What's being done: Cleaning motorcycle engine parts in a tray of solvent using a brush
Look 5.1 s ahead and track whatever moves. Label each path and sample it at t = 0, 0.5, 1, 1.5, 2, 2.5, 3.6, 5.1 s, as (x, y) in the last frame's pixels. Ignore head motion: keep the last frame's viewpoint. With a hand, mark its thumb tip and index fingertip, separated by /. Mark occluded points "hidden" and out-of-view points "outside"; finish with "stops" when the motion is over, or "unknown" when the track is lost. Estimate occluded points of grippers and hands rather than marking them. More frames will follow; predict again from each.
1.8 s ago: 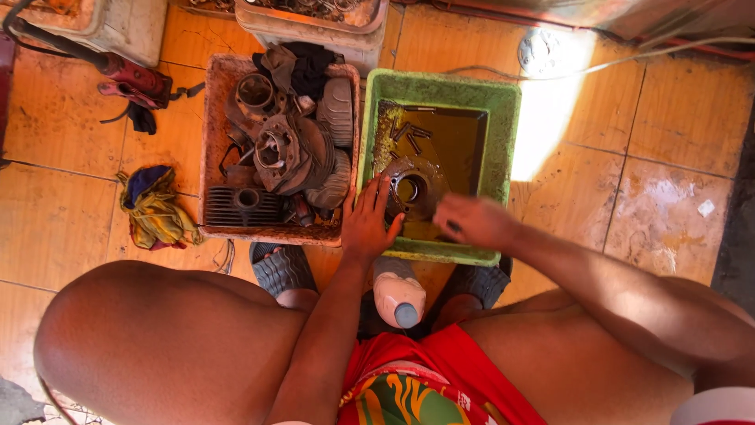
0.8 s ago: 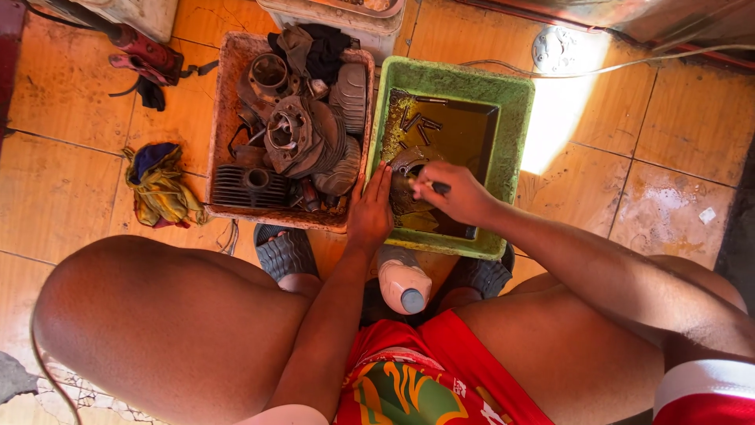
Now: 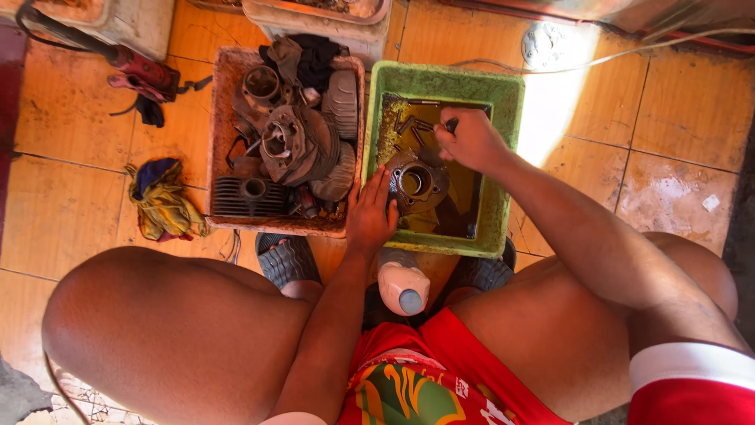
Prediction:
small wooden brush with black tip: (447, 135) (436, 137) (441, 139) (394, 199) (377, 201) (375, 199) (383, 228) (379, 235)
clear plastic bottle with blue cap: (402, 281) (402, 281) (402, 281) (402, 281) (402, 282) (399, 258) (475, 302) (457, 295)
right hand: (437, 133)/(447, 146) (429, 137)/(430, 144) (432, 139)/(438, 146) (396, 212)/(390, 202) (418, 321)/(400, 256) (399, 285)/(401, 252) (456, 252)/(448, 263) (438, 240)/(424, 267)

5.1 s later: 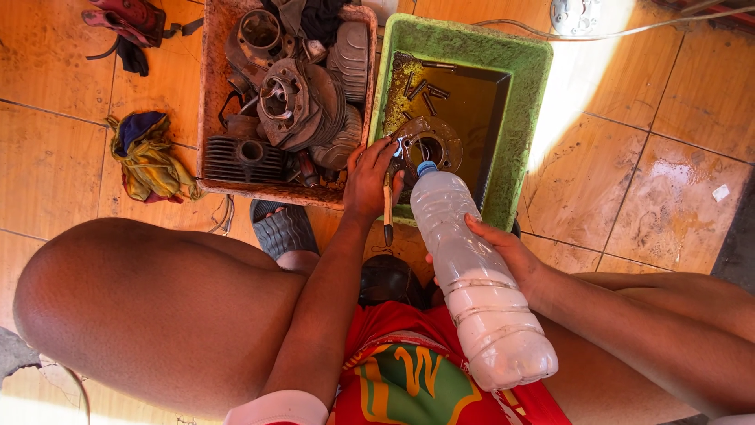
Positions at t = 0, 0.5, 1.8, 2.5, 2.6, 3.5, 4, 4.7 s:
small wooden brush with black tip: (388, 208) (390, 203) (397, 194) (398, 193) (399, 192) (397, 192) (396, 190) hidden
clear plastic bottle with blue cap: (474, 277) (478, 303) (484, 295) (489, 310) (488, 308) (483, 301) (483, 302) (471, 192)
right hand: (459, 218)/(441, 246) (457, 243)/(439, 262) (460, 231)/(450, 253) (460, 245)/(448, 256) (464, 243)/(450, 257) (473, 241)/(459, 257) (463, 243)/(453, 259) (461, 219)/(486, 175)

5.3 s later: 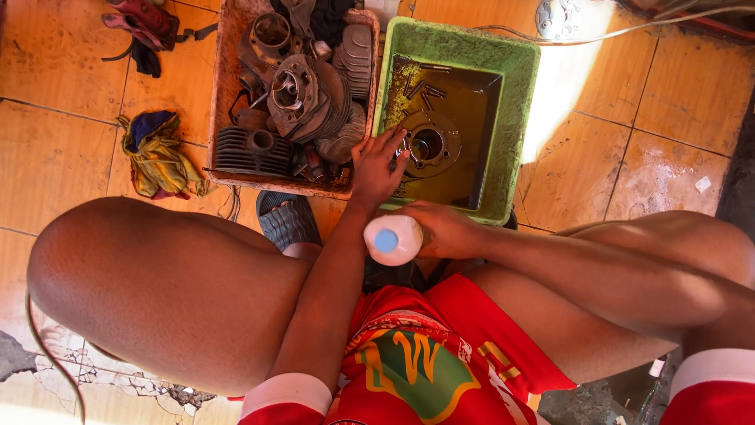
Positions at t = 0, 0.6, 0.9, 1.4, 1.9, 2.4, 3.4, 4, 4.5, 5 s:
small wooden brush with black tip: hidden (419, 160) (414, 148) (428, 137) (439, 122) (440, 118) (428, 133) (427, 129) (425, 138) (427, 128)
clear plastic bottle with blue cap: (394, 240) (411, 237) stops
left hand: (407, 151)/(406, 131) (407, 150)/(406, 128) (408, 152)/(403, 126) (412, 162)/(400, 123) stops
right hand: (406, 255)/(393, 220) (423, 194)/(427, 165) (397, 153)/(413, 155) (424, 140)/(420, 137) (433, 122)/(430, 113) (437, 124)/(431, 116) (424, 135)/(420, 128) (426, 137)/(420, 130) (421, 144)/(416, 139) (425, 129)/(422, 123)

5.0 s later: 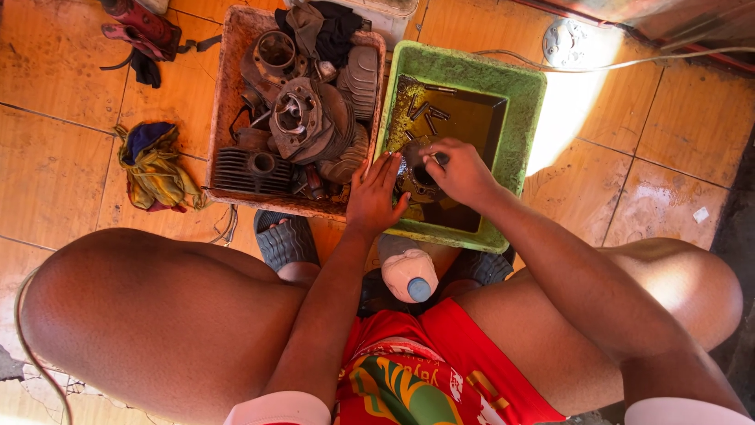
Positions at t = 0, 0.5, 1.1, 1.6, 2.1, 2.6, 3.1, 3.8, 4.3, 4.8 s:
small wooden brush with black tip: (427, 158) (431, 152) (429, 153) (451, 192) (478, 165) (458, 137) (466, 131) (416, 133) (436, 154) (417, 199)
left hand: (408, 192)/(400, 153) (408, 193)/(400, 154) (408, 194)/(402, 154) (411, 188)/(404, 154) (417, 194)/(406, 152) (443, 193)/(413, 136) (434, 191)/(412, 146) (412, 178)/(396, 149) (420, 194)/(403, 149) (414, 202)/(403, 149)
right hand: (424, 159)/(422, 154) (431, 154)/(424, 146) (424, 151)/(422, 144) (450, 198)/(445, 198) (472, 162)/(465, 166) (454, 135)/(447, 132) (462, 134)/(459, 143) (409, 130)/(415, 129) (432, 164)/(433, 162) (413, 201)/(410, 199)

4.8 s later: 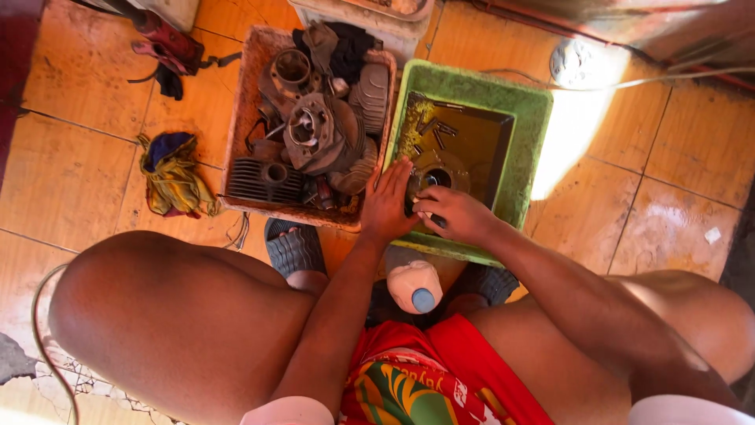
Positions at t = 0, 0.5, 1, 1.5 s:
small wooden brush with black tip: (423, 211) (430, 181) (426, 194) (428, 180)
right hand: (419, 213)/(416, 211) (428, 188)/(425, 183) (419, 197)/(415, 196) (421, 178)/(416, 171)

